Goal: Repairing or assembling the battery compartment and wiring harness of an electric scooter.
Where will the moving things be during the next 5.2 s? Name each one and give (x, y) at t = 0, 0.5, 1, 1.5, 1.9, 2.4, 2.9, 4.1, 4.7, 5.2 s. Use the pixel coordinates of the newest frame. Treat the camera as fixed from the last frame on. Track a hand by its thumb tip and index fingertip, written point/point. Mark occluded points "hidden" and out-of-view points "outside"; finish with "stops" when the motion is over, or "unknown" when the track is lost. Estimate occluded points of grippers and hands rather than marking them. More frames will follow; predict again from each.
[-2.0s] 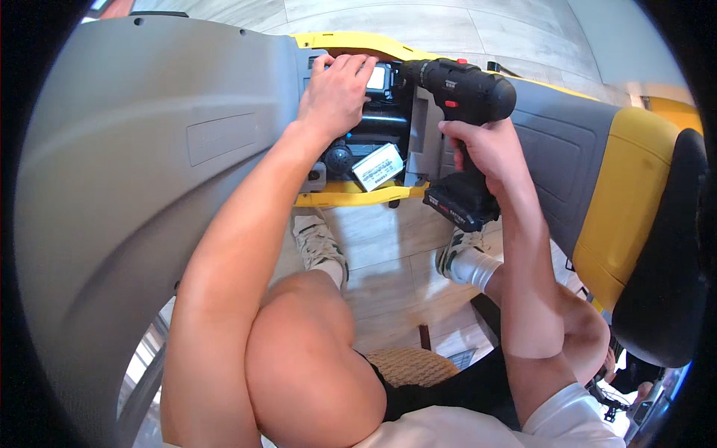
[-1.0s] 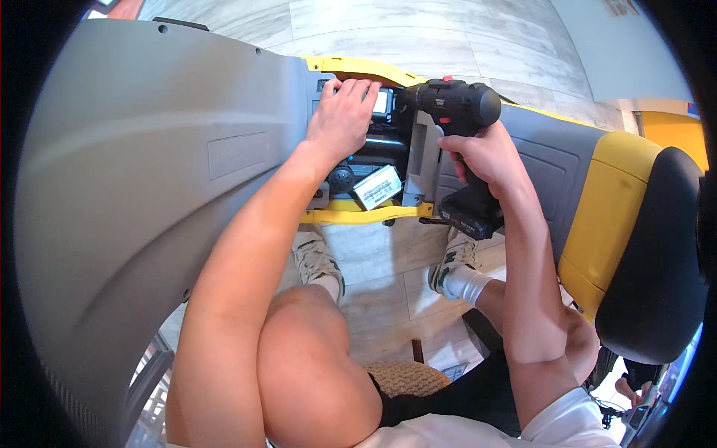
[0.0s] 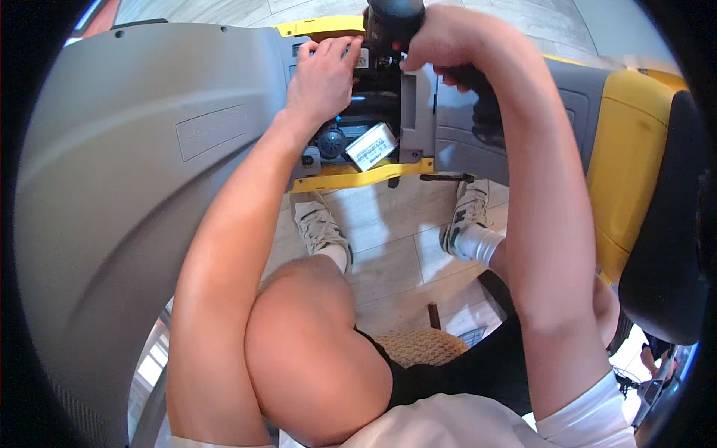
black cordless drill: (420, 39) (420, 48) (419, 53) (391, 55) (448, 76) (440, 71) (431, 70) (434, 61) (428, 57) (423, 55)
left hand: (345, 81)/(353, 47) (356, 74)/(349, 45) stops
right hand: (403, 69)/(417, 65) (403, 56)/(422, 66) (395, 56)/(416, 58) (418, 44)/(423, 32) (405, 47)/(410, 48) (398, 60)/(405, 70) (400, 65)/(410, 75) (402, 59)/(413, 67) (409, 57)/(417, 63) (405, 64)/(414, 72)

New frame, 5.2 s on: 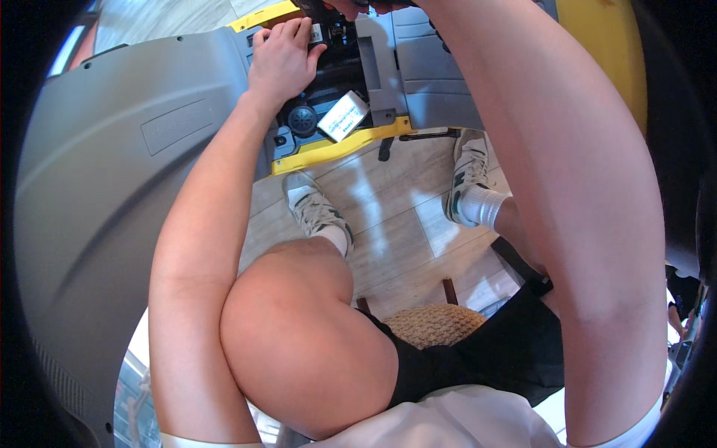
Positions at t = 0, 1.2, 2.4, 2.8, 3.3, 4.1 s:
black cordless drill: (370, 4) (409, 99) (382, 215) (384, 204) (383, 195) (383, 195)
left hand: (321, 45)/(308, 19) (317, 60)/(306, 24) (306, 65)/(297, 29) (295, 61)/(286, 41) (262, 79)/(265, 58) (301, 81)/(303, 73)
right hand: (359, 19)/(370, 25) (388, 128)/(390, 104) (389, 228)/(382, 203) (393, 208)/(385, 186) (318, 125)/(329, 117) (397, 169)/(395, 162)

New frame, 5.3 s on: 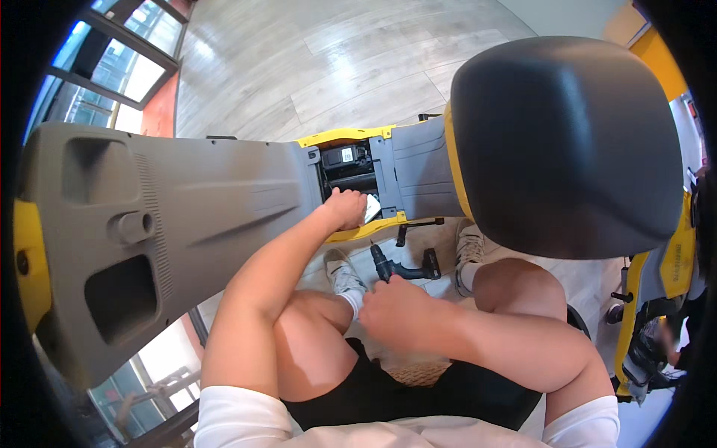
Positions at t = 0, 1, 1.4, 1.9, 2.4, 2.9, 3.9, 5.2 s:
left hand: (361, 223)/(358, 205) (358, 222)/(358, 203) (345, 221)/(354, 205) (340, 223)/(343, 211) (335, 225)/(341, 213) (339, 223)/(341, 208) (329, 219)/(340, 205) (330, 199)/(331, 195)
right hand: (385, 328)/(386, 321) (391, 321)/(391, 314) (396, 323)/(397, 316) (400, 320)/(401, 314) (398, 321)/(398, 314) (400, 322)/(399, 314) (409, 322)/(408, 316) (413, 328)/(410, 309)

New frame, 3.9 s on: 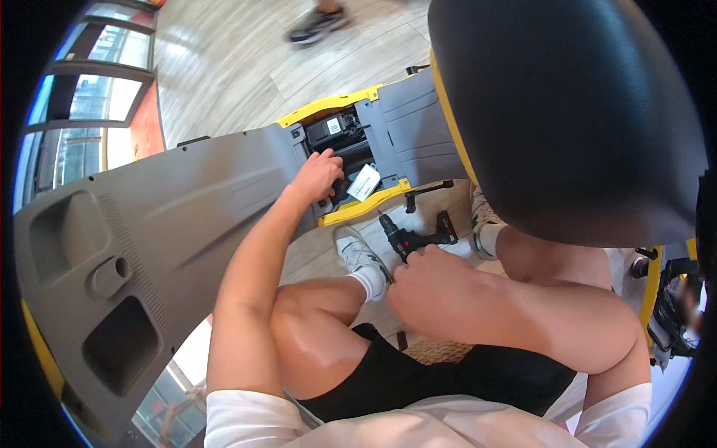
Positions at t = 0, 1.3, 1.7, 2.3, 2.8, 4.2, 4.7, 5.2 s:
left hand: (328, 195)/(338, 178) (326, 174)/(326, 170) (325, 175)/(324, 167) (330, 175)/(322, 155) (327, 173)/(322, 158) (318, 157)/(311, 157) (294, 218)/(288, 206) (349, 321)/(298, 302)
right hand: (422, 309)/(420, 302) (426, 315)/(422, 294) (425, 314)/(422, 295) (430, 305)/(427, 296) (427, 306)/(424, 297) (396, 294)/(389, 283) (389, 256)/(388, 230) (393, 219)/(392, 196)

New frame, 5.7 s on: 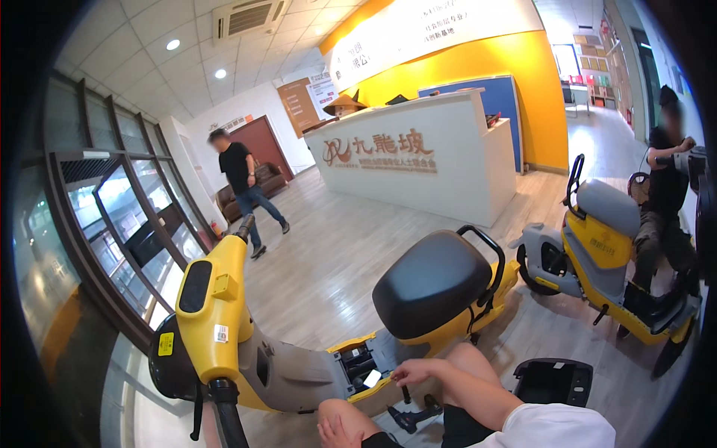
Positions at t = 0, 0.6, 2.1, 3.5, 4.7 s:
left hand: (362, 432)/(335, 414) (294, 421)/(314, 411) (233, 355)/(227, 342) (230, 365)/(220, 346) outside
right hand: (401, 389)/(396, 382) (454, 351)/(457, 355) (452, 366)/(458, 364) (448, 372)/(458, 370) (434, 375)/(445, 375)

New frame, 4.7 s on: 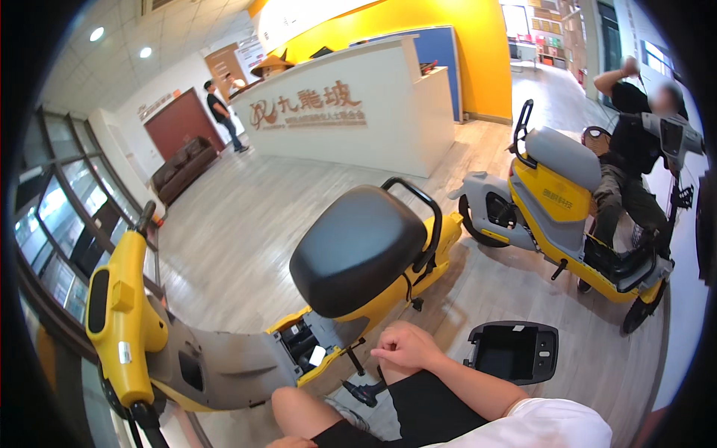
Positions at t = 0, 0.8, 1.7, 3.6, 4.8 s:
left hand: outside/(312, 446) (309, 370)/(305, 367) (308, 371)/(312, 366) (293, 359)/(295, 352) (298, 347)/(292, 349)
right hand: (372, 355)/(385, 353) (338, 415)/(337, 410) (342, 399)/(343, 400) (342, 399)/(343, 399) (348, 397)/(351, 397)

